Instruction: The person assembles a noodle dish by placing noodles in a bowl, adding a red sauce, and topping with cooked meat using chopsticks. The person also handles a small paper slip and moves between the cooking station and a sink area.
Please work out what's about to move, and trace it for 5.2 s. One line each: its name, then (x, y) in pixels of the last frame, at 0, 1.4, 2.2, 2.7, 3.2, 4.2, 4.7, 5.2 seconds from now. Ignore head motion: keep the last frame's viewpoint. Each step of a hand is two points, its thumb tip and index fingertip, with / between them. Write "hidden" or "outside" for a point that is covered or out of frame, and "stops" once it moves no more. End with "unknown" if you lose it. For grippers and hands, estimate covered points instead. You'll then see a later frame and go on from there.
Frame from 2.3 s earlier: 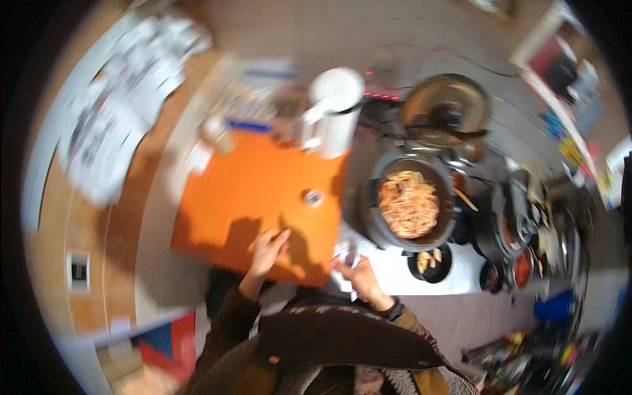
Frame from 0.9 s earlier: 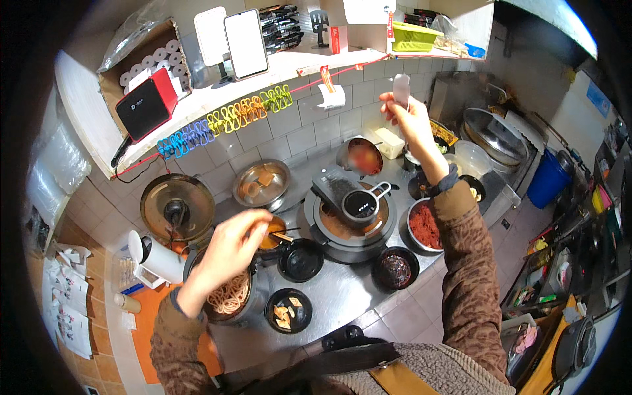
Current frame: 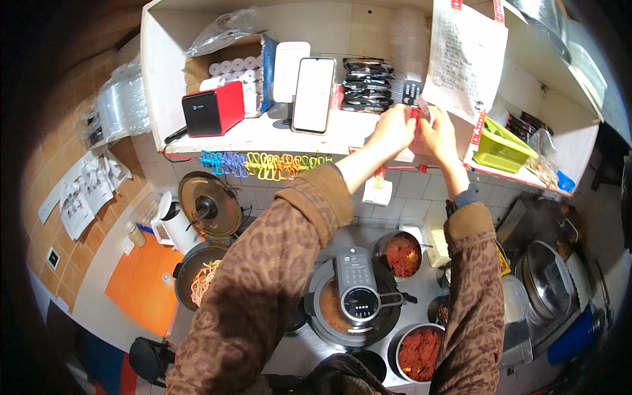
white paper slip: (423, 107) (431, 112) (437, 106) (231, 273) (180, 283) (186, 201) (195, 195) (194, 188)
red sticker label: (414, 116) hidden hidden (194, 218) (165, 232) (187, 159) (192, 158) (192, 158)
white printed order slip: (210, 84) (210, 84) (210, 84) (210, 84) (210, 84) (210, 84) (210, 84) (227, 81)
left hand: (414, 122)/(405, 112) (413, 118)/(410, 122) (299, 204)/(303, 189) (191, 246)/(194, 230) (164, 259)/(172, 247) (171, 183)/(176, 159) (181, 173)/(188, 151) (212, 75)/(211, 70)
right hand: (422, 117)/(421, 106) (428, 116)/(424, 112) (433, 116)/(426, 102) (218, 260)/(214, 256) (168, 268)/(171, 251) (194, 174)/(191, 175) (201, 184)/(206, 183) (224, 116)/(223, 88)

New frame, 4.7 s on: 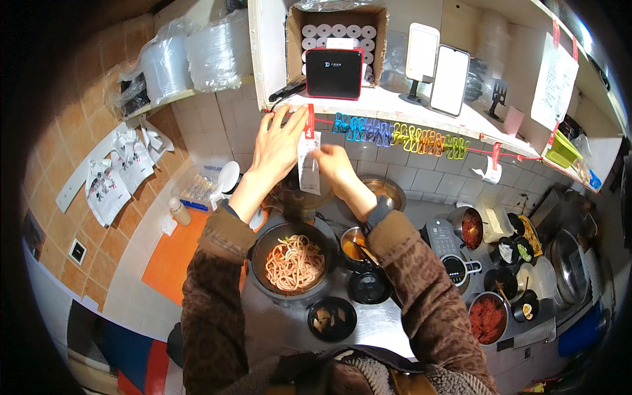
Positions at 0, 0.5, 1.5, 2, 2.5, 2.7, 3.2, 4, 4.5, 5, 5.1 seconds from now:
white printed order slip: (341, 43) (341, 45) (302, 60) (304, 181) (302, 250) (302, 266) (315, 317) (330, 378) (319, 354) (331, 351) (330, 351)
left hand: (291, 137)/(305, 112) (327, 35)/(317, 30) (289, 48)/(295, 37) (290, 181)/(290, 148) (286, 230)/(288, 211) (291, 244)/(290, 223) (304, 299)/(299, 271) (299, 361)/(303, 356) (305, 333)/(308, 329) (330, 334)/(331, 337) (331, 335)/(331, 338)
right hand: (312, 151)/(312, 151) (357, 80)/(358, 52) (357, 77)/(355, 50) (306, 209)/(315, 169) (300, 266)/(303, 258) (301, 285)/(303, 282) (316, 339)/(319, 336) (340, 394)/(339, 393) (328, 373)/(321, 377) (332, 364)/(327, 363) (334, 363)/(326, 364)

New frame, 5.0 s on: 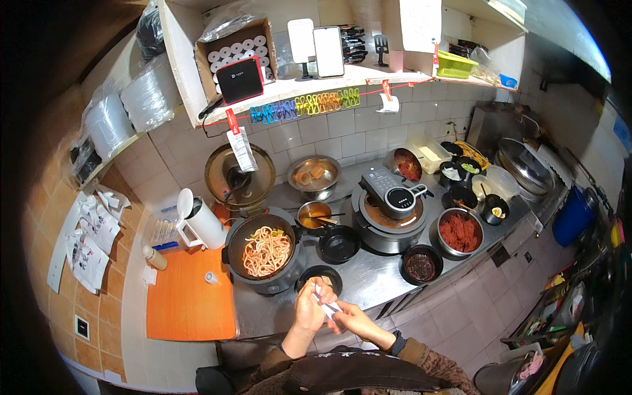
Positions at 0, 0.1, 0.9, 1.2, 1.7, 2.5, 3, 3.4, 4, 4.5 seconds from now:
white printed order slip: (326, 303) (325, 303) (324, 295) (322, 297) (327, 289) (336, 285) (335, 284) (354, 294) (432, 336) (516, 390)
left hand: (316, 285)/(318, 287) (316, 284)/(317, 287) (315, 283)/(328, 284) (308, 277)/(320, 278) (325, 284)/(324, 260) (323, 260)/(333, 240) (325, 264)/(340, 263) (342, 267)/(357, 269) (385, 299)/(387, 312) outside
right hand: (334, 316)/(329, 319) (335, 315)/(329, 319) (325, 319)/(330, 321) (322, 319)/(330, 322) (331, 312)/(322, 310) (341, 317)/(322, 305) (334, 316)/(317, 300) (346, 319)/(334, 303) (413, 363)/(406, 342) outside/(502, 389)

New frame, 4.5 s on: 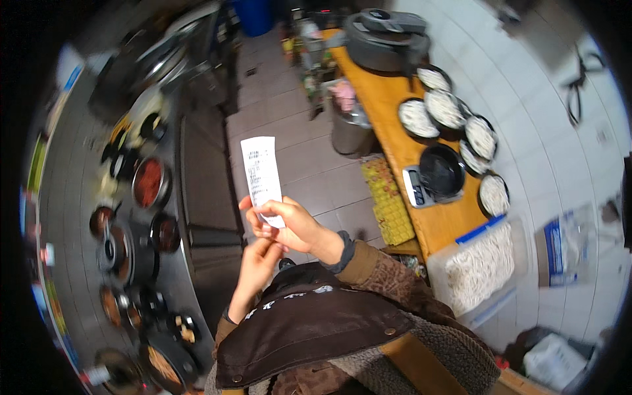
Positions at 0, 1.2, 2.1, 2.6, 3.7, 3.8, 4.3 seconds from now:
white printed order slip: (263, 180) (335, 58) (475, 143) (476, 124) (220, 97) (214, 88) (218, 71)
black bowl of white noodles: (433, 79) (433, 79) (427, 86) (437, 63) (202, 124) (197, 113) (202, 95)
left hand: (282, 247)/(286, 241) (341, 154)/(344, 162) (418, 87)/(420, 88) (417, 66)/(421, 67) (174, 146)/(179, 147) (167, 145)/(171, 147) (160, 139)/(158, 141)
right hand: (261, 208)/(247, 206) (315, 68)/(307, 65) (455, 138)/(450, 136) (451, 123)/(443, 121) (221, 107)/(226, 110) (215, 98)/(219, 100) (218, 80)/(221, 82)

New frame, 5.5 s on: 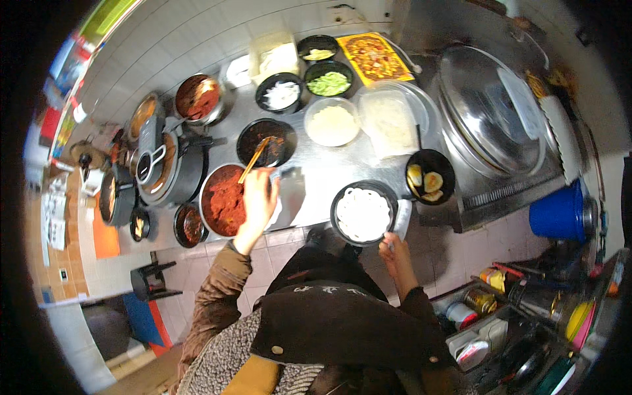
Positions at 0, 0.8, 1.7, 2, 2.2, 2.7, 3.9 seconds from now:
white printed order slip: (402, 219) (370, 193) hidden hidden hidden hidden hidden
black bowl of white noodles: (364, 213) (334, 183) (334, 183) (334, 183) (334, 183) (334, 183) hidden
pair of wooden chopsticks: (253, 162) (250, 137) (248, 151) (245, 144) (245, 139) (281, 112) (580, 267)
left hand: (280, 182)/(275, 171) (246, 132)/(246, 133) (248, 154)/(250, 150) (235, 145)/(238, 142) (224, 141)/(229, 139) (233, 115)/(240, 125) (574, 259)/(576, 262)
right hand: (387, 236)/(389, 241) (360, 206)/(353, 207) (292, 214)/(293, 216) (303, 220)/(298, 226) (308, 217)/(300, 224) (377, 226)/(376, 246) (575, 264)/(576, 258)

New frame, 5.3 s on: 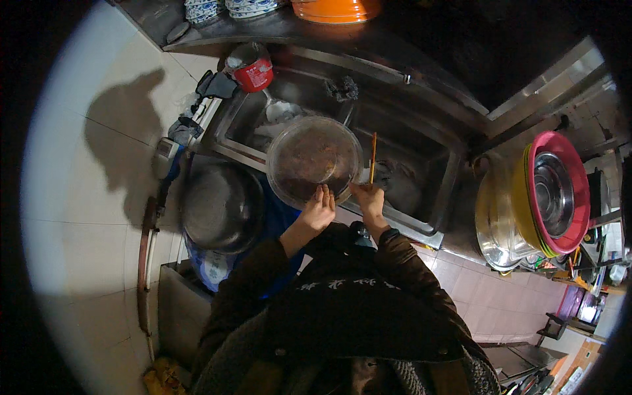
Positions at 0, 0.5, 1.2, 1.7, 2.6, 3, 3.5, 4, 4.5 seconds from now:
pair of wooden chopsticks: (373, 163) (371, 165) (368, 163) (368, 167) (363, 160) (363, 159) (360, 141) (381, 173) (382, 178)
left hand: (326, 207)/(328, 191) (329, 205)/(328, 192) (338, 202)/(336, 198) (315, 201)/(321, 190) (329, 198)/(329, 194) (321, 205)/(324, 195) (328, 207)/(325, 202) (339, 201)/(341, 192) (327, 192)/(333, 179)

